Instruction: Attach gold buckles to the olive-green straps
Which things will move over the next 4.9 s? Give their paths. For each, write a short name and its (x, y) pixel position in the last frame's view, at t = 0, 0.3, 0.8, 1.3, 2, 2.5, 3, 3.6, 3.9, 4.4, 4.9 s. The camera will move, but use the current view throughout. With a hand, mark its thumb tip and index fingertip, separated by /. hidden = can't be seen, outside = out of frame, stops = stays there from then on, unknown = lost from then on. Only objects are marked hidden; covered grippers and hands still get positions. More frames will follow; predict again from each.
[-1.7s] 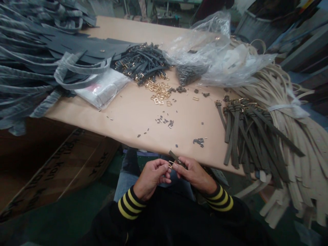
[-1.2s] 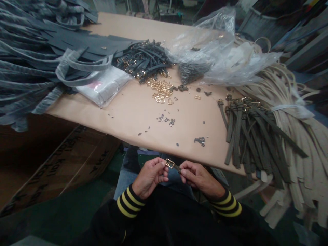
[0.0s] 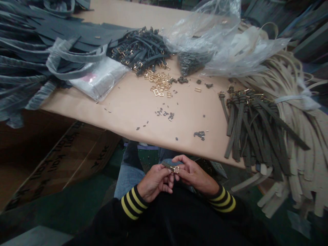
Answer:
olive-green strap: (172, 165) (167, 166) (166, 165) (166, 164) (174, 167) (176, 172) (174, 172) (173, 173) (174, 177) (171, 175) (171, 175)
gold buckle: (175, 169) (174, 169) (173, 170) (174, 172) (172, 169) (172, 173) (171, 173) (171, 171) (172, 177) (170, 177) (167, 177)
left hand: (175, 170)/(177, 175) (173, 168)/(171, 168) (168, 163)/(166, 167) (170, 165)/(167, 166) (170, 170)/(180, 165) (169, 173)/(171, 175) (172, 176)/(170, 176) (171, 172)/(166, 174) (174, 178)/(167, 174) (173, 176)/(166, 170) (170, 171)/(162, 168)
right hand: (173, 168)/(172, 165) (174, 169)/(174, 171) (173, 172)/(171, 172) (172, 171)/(172, 174) (173, 167)/(177, 172) (170, 174)/(171, 177) (172, 173)/(171, 175) (172, 175)/(170, 176) (172, 179)/(171, 182) (168, 178)/(170, 175) (173, 177)/(172, 176)

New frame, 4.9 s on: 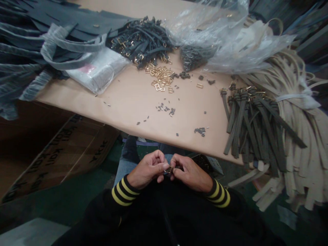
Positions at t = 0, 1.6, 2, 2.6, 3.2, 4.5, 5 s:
olive-green strap: (172, 169) hidden (172, 111) (175, 108) (172, 108) (180, 113) (180, 113)
gold buckle: (168, 172) hidden hidden hidden hidden (160, 127) (160, 127)
small olive keeper loop: hidden (208, 79) (195, 91) (168, 119) (163, 124) (166, 125) (166, 125)
right hand: (174, 171)/(172, 171) (212, 76)/(208, 79) (206, 81)/(204, 83) (167, 124)/(167, 121) (165, 127)/(164, 126) (171, 126)/(166, 125) (170, 126)/(167, 126)

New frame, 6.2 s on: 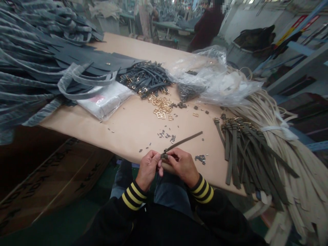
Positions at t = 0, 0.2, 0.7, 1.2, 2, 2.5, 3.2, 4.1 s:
olive-green strap: (181, 142) (181, 142) (181, 144) (181, 143) (182, 141) (175, 138) (181, 143) (176, 171)
small olive keeper loop: (165, 157) (166, 158) (166, 158) (164, 157) (167, 159) (167, 157) (168, 159) (174, 171)
left hand: (161, 154)/(159, 160) (162, 155)/(159, 161) (162, 155)/(160, 161) (161, 155)/(159, 161) (167, 165)/(171, 158) (166, 162)/(167, 159) (167, 163)/(168, 165) (173, 168)/(172, 174)
right hand: (169, 157)/(166, 157) (168, 157)/(167, 158) (168, 156)/(164, 157) (169, 156)/(165, 158) (168, 160)/(171, 158) (171, 158)/(166, 153) (171, 159)/(167, 156) (176, 174)/(179, 174)

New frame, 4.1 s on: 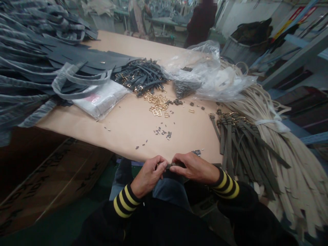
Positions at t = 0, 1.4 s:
olive-green strap: (171, 166) (175, 173)
small olive keeper loop: (169, 166) (173, 173)
left hand: (168, 163)/(167, 169) (169, 172)/(168, 178)
right hand: (171, 169)/(174, 169) (174, 177)/(178, 185)

